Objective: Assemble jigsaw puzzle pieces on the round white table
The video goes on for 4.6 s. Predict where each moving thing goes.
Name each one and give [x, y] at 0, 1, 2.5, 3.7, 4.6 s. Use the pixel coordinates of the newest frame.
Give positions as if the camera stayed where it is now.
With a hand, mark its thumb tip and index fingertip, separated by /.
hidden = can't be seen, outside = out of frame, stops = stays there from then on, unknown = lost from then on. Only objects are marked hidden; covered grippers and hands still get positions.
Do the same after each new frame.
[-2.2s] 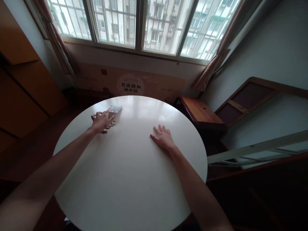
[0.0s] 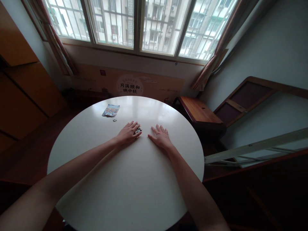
left hand: [141, 133]/[140, 125] [137, 137]/[134, 126] [132, 131]/[133, 130] [135, 134]/[137, 128] [133, 136]/[135, 135]

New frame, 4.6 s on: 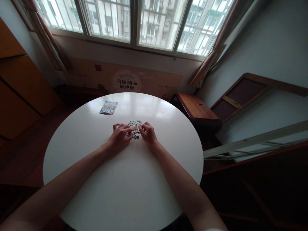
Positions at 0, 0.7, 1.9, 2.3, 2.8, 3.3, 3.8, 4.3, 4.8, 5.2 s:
left hand: [132, 134]/[134, 132] [133, 135]/[133, 132] [132, 130]/[133, 127] [132, 130]/[132, 129] [132, 130]/[132, 127] [132, 130]/[132, 128] [130, 127]/[128, 124] stops
right hand: [139, 126]/[141, 132] [137, 130]/[135, 130] [135, 130]/[134, 131] [134, 131]/[133, 130] [134, 131]/[133, 129] [134, 131]/[134, 128] [134, 131]/[131, 128] stops

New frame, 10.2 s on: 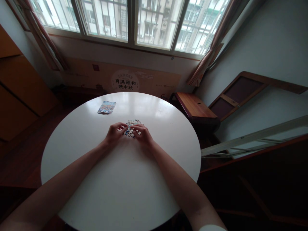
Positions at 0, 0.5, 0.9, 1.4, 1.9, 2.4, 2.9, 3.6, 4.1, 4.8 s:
small bluish jigsaw piece: [129, 127] [129, 127] [128, 127] [129, 127] [129, 127] [129, 127] [129, 127] [117, 121] [118, 124] [122, 121]
left hand: [129, 127]/[128, 127] [130, 128]/[129, 127] [129, 127]/[128, 127] [128, 128]/[128, 127] [128, 128]/[128, 127] [128, 128]/[128, 127] [128, 128]/[128, 128] [116, 122]/[115, 123] [117, 125]/[117, 124] [123, 123]/[123, 122]

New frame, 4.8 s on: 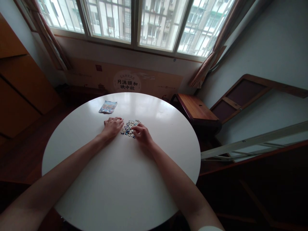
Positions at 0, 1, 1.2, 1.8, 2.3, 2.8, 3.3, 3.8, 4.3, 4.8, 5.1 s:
small bluish jigsaw piece: [123, 121] hidden hidden [130, 110] stops
left hand: [123, 123]/[124, 122] [130, 113]/[130, 112] [131, 114]/[131, 112] [128, 120]/[129, 119] [126, 130]/[127, 130] [128, 134]/[131, 131] [129, 135]/[131, 131] [129, 133]/[131, 128] stops
right hand: [134, 130]/[130, 130] [134, 131]/[130, 130] [134, 131]/[130, 130] [142, 125]/[139, 124] [140, 128]/[138, 126] [138, 129]/[134, 128] [132, 134]/[132, 131] [133, 132]/[133, 131] stops

